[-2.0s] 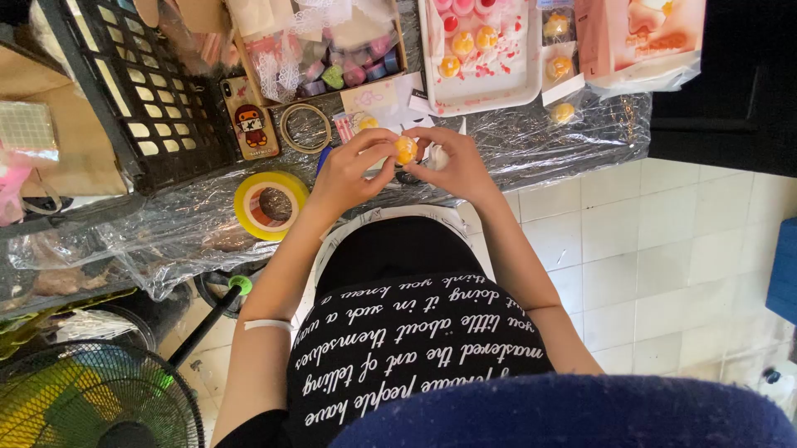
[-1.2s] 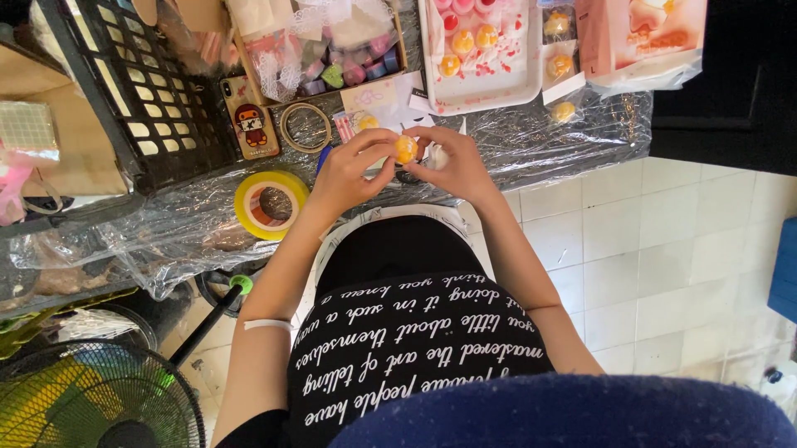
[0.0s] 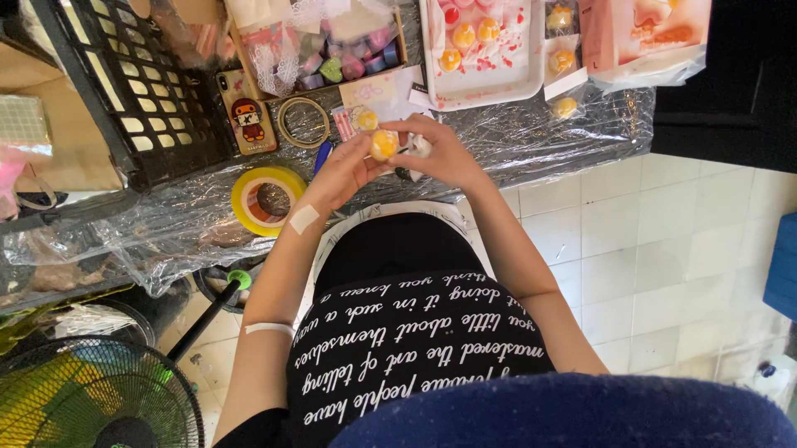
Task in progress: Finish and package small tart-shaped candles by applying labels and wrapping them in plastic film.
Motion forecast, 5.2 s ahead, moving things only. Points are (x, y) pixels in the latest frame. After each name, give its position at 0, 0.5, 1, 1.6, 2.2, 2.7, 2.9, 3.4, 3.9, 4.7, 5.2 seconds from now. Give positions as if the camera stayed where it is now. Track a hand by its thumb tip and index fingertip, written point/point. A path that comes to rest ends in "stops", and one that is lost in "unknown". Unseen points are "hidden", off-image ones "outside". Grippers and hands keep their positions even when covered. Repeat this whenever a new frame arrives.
yellow tart-shaped candle: (384, 146) (339, 144) (253, 164) (249, 166) (263, 161) (232, 188) (235, 186) (287, 160) (345, 144) (373, 134) (371, 141)
white tissue: (418, 149) (358, 178) (308, 210) (287, 213) (301, 208) (262, 227) (266, 223) (310, 209) (349, 196) (370, 193) (375, 201)
pink tweezers: hidden hidden hidden hidden hidden hidden hidden hidden hidden (466, 122) (427, 125)
small black-handled scissors: (403, 172) (403, 172) (376, 163) (382, 180) (385, 172) (401, 173) stops
left hand: (364, 138)/(384, 132) (323, 148)/(331, 133) (230, 168)/(263, 161) (226, 168)/(258, 167) (242, 159)/(269, 156) (211, 182)/(241, 184) (213, 182)/(240, 184) (267, 150)/(291, 157) (329, 128)/(351, 146) (358, 128)/(377, 122) (373, 159)/(376, 121)
right hand: (393, 163)/(384, 127) (360, 164)/(351, 148) (388, 164)/(390, 155) (390, 187)/(391, 177) (387, 179)/(381, 167) (488, 103)/(508, 85) (504, 95)/(533, 84) (503, 96)/(532, 91) (573, 102)/(585, 78) (479, 132)/(486, 132) (493, 101)/(480, 102)

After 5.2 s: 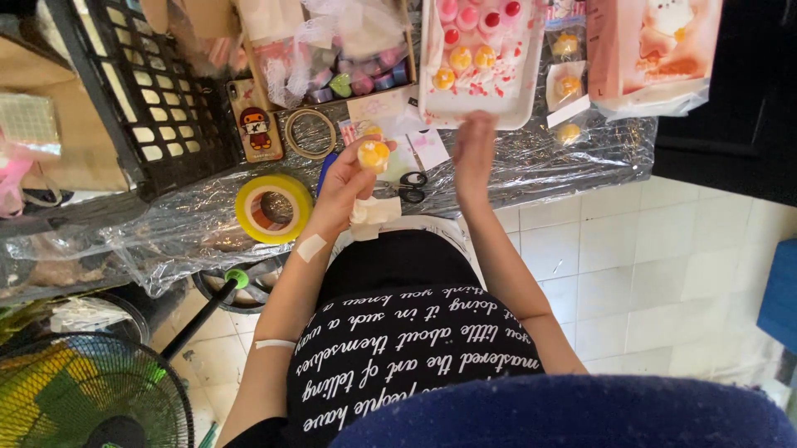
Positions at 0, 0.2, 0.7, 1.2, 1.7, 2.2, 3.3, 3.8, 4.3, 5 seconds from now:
yellow tart-shaped candle: (372, 156) (358, 157) (344, 171) (352, 187) (358, 195) (358, 199) (359, 199) (359, 185) (361, 186) (365, 191)
white tissue: (374, 214) (366, 220) (365, 225) (359, 233) (377, 230) (377, 234) (380, 232) (375, 225) stops
pink tweezers: (426, 143) (404, 145) (403, 198) (427, 198) (437, 209) (436, 215) (438, 209) (446, 164) (424, 217) (426, 221)
left hand: (374, 174)/(377, 137) (357, 174)/(361, 134) (335, 180)/(354, 150) (350, 203)/(356, 163) (363, 212)/(355, 173) (364, 216)/(354, 176) (366, 217)/(358, 176) (370, 204)/(348, 154) (374, 200)/(356, 160) (380, 203)/(357, 167)
right hand: (490, 122)/(478, 122) (403, 154)/(401, 126) (396, 189)/(387, 170) (394, 195)/(396, 186) (395, 201)/(392, 194) (389, 204)/(396, 198) (393, 204)/(401, 199) (417, 168)/(411, 161) (391, 212)/(404, 208) (387, 220)/(402, 209)

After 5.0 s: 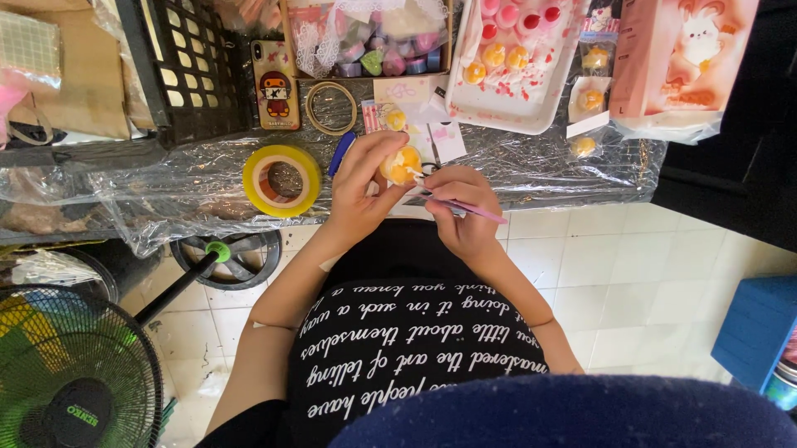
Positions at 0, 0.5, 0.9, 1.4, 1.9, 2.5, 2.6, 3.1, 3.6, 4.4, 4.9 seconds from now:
yellow tart-shaped candle: (402, 165) (403, 166) (403, 167) (390, 148) (388, 141) (404, 151) (412, 150) (417, 142) (385, 166) (331, 142) (312, 142)
white tissue: (407, 198) (408, 199) (411, 199) (380, 186) hidden hidden hidden (349, 203) (357, 205) (338, 201) (334, 196)
pink tweezers: (462, 205) (471, 193) (491, 163) (437, 134) stops
small black-handled scissors: (427, 172) (427, 172) (427, 172) (427, 172) (427, 172) (427, 172) (427, 172) (427, 172) (418, 168) (409, 163) (412, 167)
left hand: (413, 180)/(401, 139) (413, 183)/(402, 141) (413, 181)/(403, 142) (399, 168)/(389, 131) (390, 155)/(386, 125) (401, 166)/(392, 118) (397, 163)/(388, 123) (359, 180)/(363, 183) (374, 155)/(395, 164) (315, 144)/(340, 146) (299, 147)/(318, 134)
right hand: (422, 199)/(441, 189) (438, 195)/(451, 185) (478, 171)/(478, 171) (451, 133)/(450, 118) (470, 150)/(473, 132) (415, 158)/(406, 138) (417, 159)/(416, 139) (414, 155)/(422, 128) (392, 180)/(383, 150) (424, 152)/(423, 149) (470, 120)/(473, 117)

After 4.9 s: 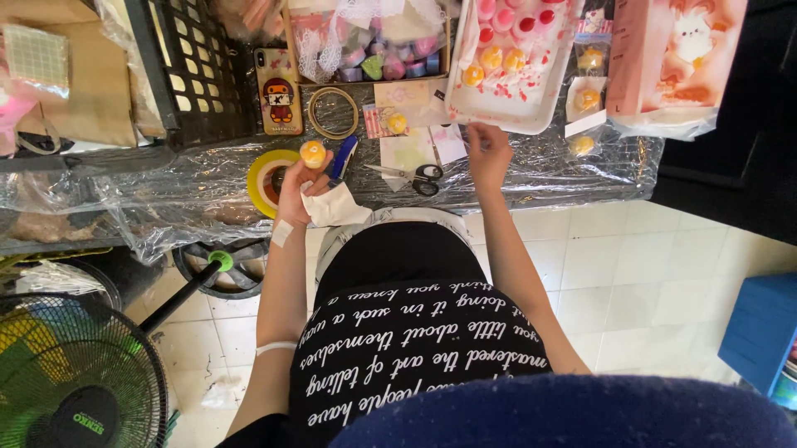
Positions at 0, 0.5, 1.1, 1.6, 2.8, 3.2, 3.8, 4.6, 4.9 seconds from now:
yellow tart-shaped candle: (313, 154) (314, 154) (326, 151) (317, 151) (340, 133) (361, 145) (386, 156) stops
white tissue: (335, 207) (334, 205) (340, 202) (335, 202) (382, 165) (427, 128) (406, 146) (416, 146) (405, 152)
left hand: (300, 160)/(319, 147) (301, 160)/(317, 143) (313, 157)/(328, 139) (305, 158)/(321, 144) (333, 141)/(340, 127) (365, 157)/(355, 132) (392, 174)/(387, 144) (397, 169)/(389, 138) (396, 168)/(384, 138)
right hand: (468, 129)/(471, 126) (468, 137)/(473, 134) (451, 152)/(447, 144) (454, 151)/(455, 147) (394, 165)/(399, 162) (438, 138)/(432, 143) (405, 156)/(383, 149) (409, 149)/(394, 144) (403, 148)/(378, 150)

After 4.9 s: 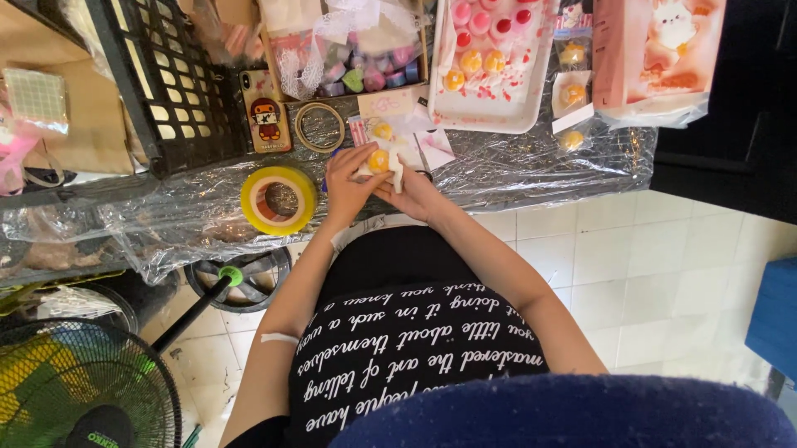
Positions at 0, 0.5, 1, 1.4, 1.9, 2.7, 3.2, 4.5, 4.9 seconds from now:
yellow tart-shaped candle: (379, 162) (382, 171) (391, 176) (376, 174) (373, 181) (385, 188) (380, 169) (480, 113) (478, 111)
white tissue: (400, 159) (394, 158) (399, 165) (401, 161) (401, 182) (395, 180) (416, 160) (534, 162) (498, 152)
left hand: (389, 175)/(375, 147) (388, 187)/(381, 157) (393, 192)/(384, 160) (387, 186)/(379, 162) (384, 195)/(358, 146) (388, 199)/(376, 158) (392, 183)/(370, 141) (485, 123)/(491, 87) (482, 126)/(481, 87)
right hand: (397, 155)/(373, 160) (395, 160)/(374, 161) (402, 157)/(383, 160) (398, 163)/(377, 169) (391, 188)/(385, 182) (396, 167)/(379, 173) (400, 171)/(391, 166) (529, 163)/(523, 160) (488, 162)/(498, 151)

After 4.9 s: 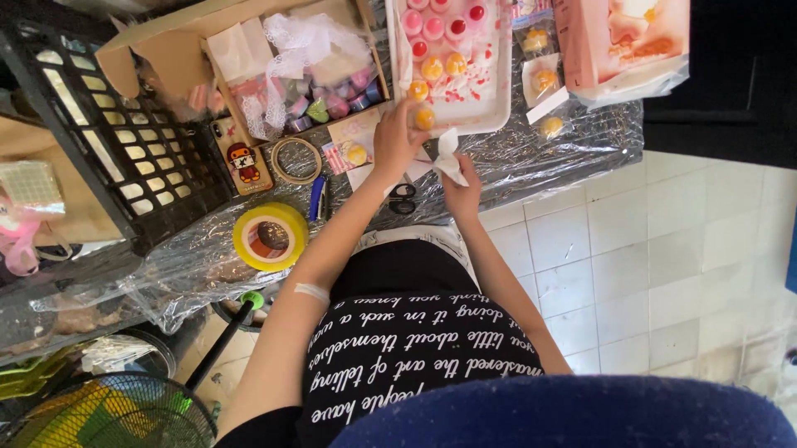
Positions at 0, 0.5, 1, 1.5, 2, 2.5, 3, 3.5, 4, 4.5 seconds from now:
yellow tart-shaped candle: (425, 118) (404, 124) stops
white tissue: (448, 157) (332, 211) (317, 219) (248, 196) (213, 172) (182, 151) stops
small black-handled scissors: (396, 199) (380, 200) (363, 202) (370, 194) (365, 190) (365, 186) (373, 190) (395, 177) (394, 194) (394, 194)
small clear plastic bag: hidden hidden hidden hidden (355, 210) (355, 210) (355, 210) (360, 213) (329, 209) (313, 207)
left hand: (427, 136)/(414, 100) (316, 208)/(310, 198) (307, 215)/(301, 207) (255, 203)/(231, 197) (214, 142)/(202, 137) (235, 162)/(217, 147) (345, 212)/(339, 202) (342, 198)/(347, 182) (339, 225)/(329, 208) (316, 217)/(320, 217)
right hand: (443, 168)/(450, 155) (357, 207)/(355, 191) (368, 214)/(359, 198) (373, 205)/(371, 195) (369, 200)/(354, 193) (364, 203)/(354, 192) (379, 199)/(371, 191) (402, 184)/(403, 178) (364, 142)/(344, 125) (358, 148)/(356, 129)

